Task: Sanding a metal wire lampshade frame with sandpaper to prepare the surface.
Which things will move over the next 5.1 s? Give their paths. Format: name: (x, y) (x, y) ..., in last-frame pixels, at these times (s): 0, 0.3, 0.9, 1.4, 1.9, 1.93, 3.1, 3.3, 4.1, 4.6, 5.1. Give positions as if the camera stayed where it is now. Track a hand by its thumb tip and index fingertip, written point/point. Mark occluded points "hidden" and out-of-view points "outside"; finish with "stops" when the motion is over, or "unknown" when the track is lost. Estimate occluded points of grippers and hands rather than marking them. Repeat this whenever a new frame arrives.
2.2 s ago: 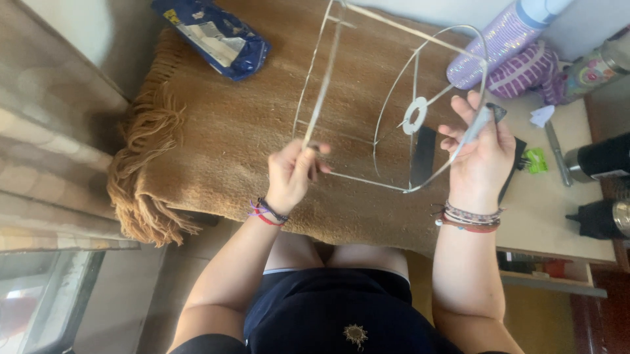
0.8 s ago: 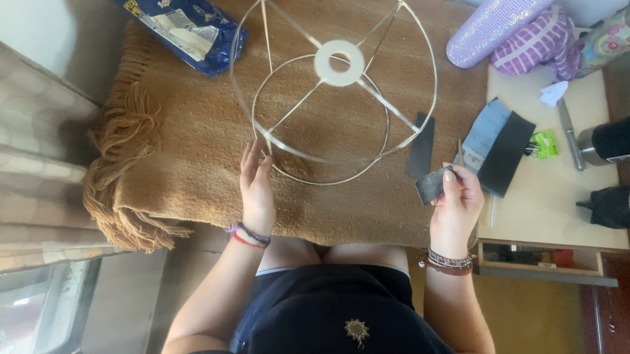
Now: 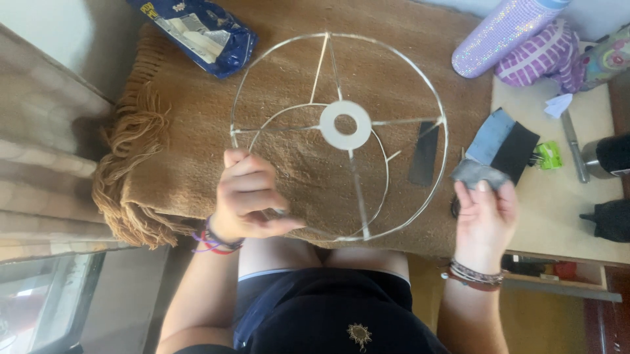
wire lampshade frame: (337, 138) (326, 143) stops
worn gray sandpaper piece: (479, 175) (399, 165) (344, 157) (342, 158) hidden hidden (352, 124) (358, 116) (341, 135) (346, 130) (348, 128)
left hand: (307, 222)/(278, 211) (311, 249)/(295, 217) (338, 251)/(345, 203) stops
right hand: (481, 184)/(485, 176) (423, 171)/(398, 167) (360, 167)/(338, 156) (360, 160)/(335, 158) (324, 175)/(303, 124) (327, 173)/(303, 126) (354, 135)/(360, 131) (356, 122)/(365, 117) (350, 141)/(343, 144) (355, 135)/(350, 133) (359, 130)/(351, 130)

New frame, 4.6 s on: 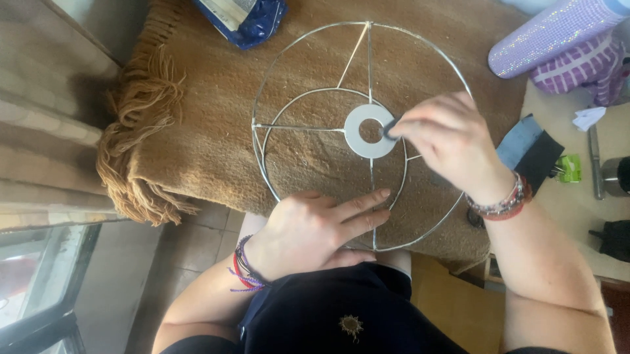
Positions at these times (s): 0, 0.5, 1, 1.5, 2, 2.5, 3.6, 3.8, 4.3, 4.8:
worn gray sandpaper piece: (391, 130) (392, 128) (375, 152) (377, 153) (427, 171) (385, 193) (385, 189) (384, 195) (401, 212) (383, 117)
left hand: (377, 260)/(384, 213) (376, 262)/(383, 214) (376, 260)/(383, 214) (377, 260)/(383, 213) (383, 236)/(378, 177) (379, 209)/(369, 180) (374, 207)/(359, 200) (376, 206)/(358, 201) (395, 231)/(382, 231) (365, 232)/(339, 213)
right hand: (399, 136)/(395, 134) (403, 132)/(397, 131) (385, 153)/(379, 157) (385, 159)/(380, 160) (433, 161)/(433, 152) (384, 210)/(380, 176) (393, 201)/(414, 177) (392, 207)/(412, 194) (390, 222)/(402, 225) (400, 119)/(382, 119)

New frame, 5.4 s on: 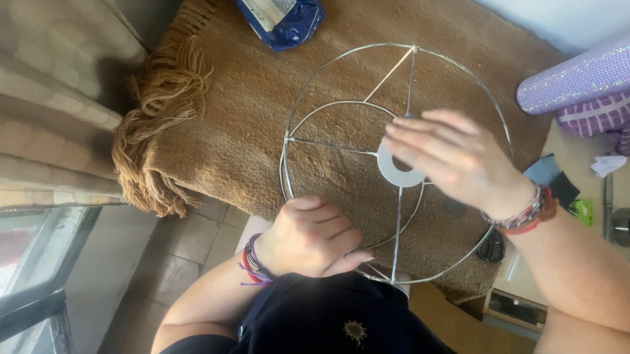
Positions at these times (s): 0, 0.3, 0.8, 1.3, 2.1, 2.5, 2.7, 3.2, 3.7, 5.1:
worn gray sandpaper piece: (413, 127) (410, 117) (403, 126) (402, 148) hidden hidden hidden hidden hidden hidden
left hand: (373, 260)/(344, 244) (370, 254)/(338, 244) (371, 251)/(338, 243) (369, 251)/(339, 241) (371, 251)/(339, 239) (372, 251)/(337, 239) (372, 249)/(339, 241) (368, 247)/(335, 245) stops
right hand: (409, 150)/(387, 149) (413, 133)/(395, 134) (405, 148)/(393, 143) (424, 145)/(387, 142) (402, 165)/(381, 157) (403, 157)/(384, 147) (409, 142)/(391, 134) (400, 167)/(386, 155) (392, 174)/(377, 156) (425, 176)/(417, 164)

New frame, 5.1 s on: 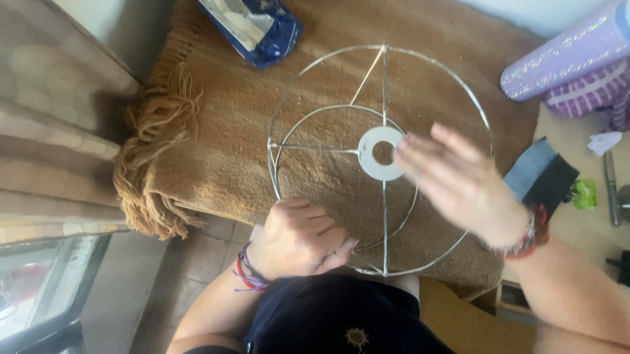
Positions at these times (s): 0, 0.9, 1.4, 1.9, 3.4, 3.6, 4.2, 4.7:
wire lampshade frame: (380, 158) (380, 156) (379, 157) (379, 158) (381, 162) (388, 161) (369, 71) (353, 66)
worn gray sandpaper piece: hidden hidden (396, 120) hidden (519, 187) (543, 212) (475, 211) (511, 154)
left hand: (356, 242)/(323, 247) (355, 238)/(323, 245) (356, 240)/(324, 246) (358, 242)/(324, 247) (363, 240)/(338, 243) (380, 202)/(365, 145) (381, 102)/(350, 55) (483, 170)/(489, 148)
right hand: (409, 171)/(397, 160) (384, 155)/(366, 146) (404, 147)/(371, 137) (385, 149)/(360, 138) (520, 187)/(515, 156) (552, 212)/(538, 186) (463, 206)/(470, 193) (503, 190)/(514, 180)

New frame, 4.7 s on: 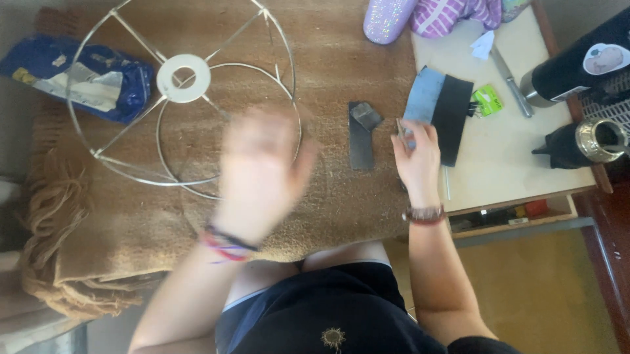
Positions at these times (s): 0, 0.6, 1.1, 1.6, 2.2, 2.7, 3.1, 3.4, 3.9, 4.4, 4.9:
long dark sandpaper strip: (360, 138) (367, 142) (355, 135) (351, 143) (340, 134) (346, 151) (345, 158) (345, 158) (344, 159) (347, 164) (337, 161)
black-handled scissors: (403, 143) (406, 162) (401, 164) (399, 166) (399, 168) (379, 197) (371, 186) (370, 185) (368, 185) (372, 180) (370, 176)
left hand: (311, 140)/(305, 118) (372, 129)/(360, 117) (348, 140)/(353, 142) (341, 152)/(351, 151) (333, 138)/(327, 138) (340, 160)/(336, 159) (339, 167)/(335, 166) (342, 166)/(336, 161) (353, 167)/(345, 159) (359, 170)/(351, 160) (355, 167)/(341, 151)
right hand: (396, 137)/(400, 124) (410, 186)/(419, 169) (403, 190)/(411, 172) (399, 191)/(408, 171) (384, 194)/(394, 172) (363, 217)/(368, 195) (355, 210)/(361, 188) (354, 208)/(361, 190) (353, 207)/(359, 195) (354, 199)/(361, 189) (353, 193)/(360, 193)

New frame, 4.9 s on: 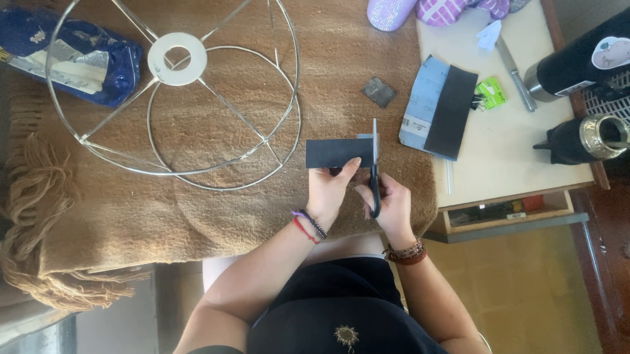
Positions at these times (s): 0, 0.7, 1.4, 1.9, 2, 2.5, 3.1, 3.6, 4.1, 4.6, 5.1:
wire lampshade frame: (183, 71) (183, 71) (183, 71) (183, 71) (183, 71) (211, 103) (214, 112) stops
long dark sandpaper strip: (340, 152) (349, 99) stops
black-handled scissors: (375, 169) (394, 160) (382, 164) stops
small blue-backed sandpaper piece: (365, 138) (364, 144) (311, 214) (359, 191) (360, 189) (354, 187) (265, 211) (300, 180) (276, 205) (258, 217) (258, 211)
left hand: (359, 159)/(344, 142) (365, 146)/(360, 128) (316, 208)/(309, 180) (255, 213)/(230, 191) (253, 179)/(221, 153) (213, 220)/(208, 211) (229, 232)/(228, 216) (228, 232)/(227, 216) (229, 233)/(227, 219) stops
right hand: (356, 186)/(364, 187) (402, 181)/(407, 171) (315, 226)/(304, 213) (365, 198)/(355, 191) (366, 192)/(357, 190) (356, 194)/(350, 180) (269, 228)/(260, 224) (308, 187)/(295, 179) (285, 206)/(270, 202) (262, 218)/(241, 213) (268, 219)/(247, 210)

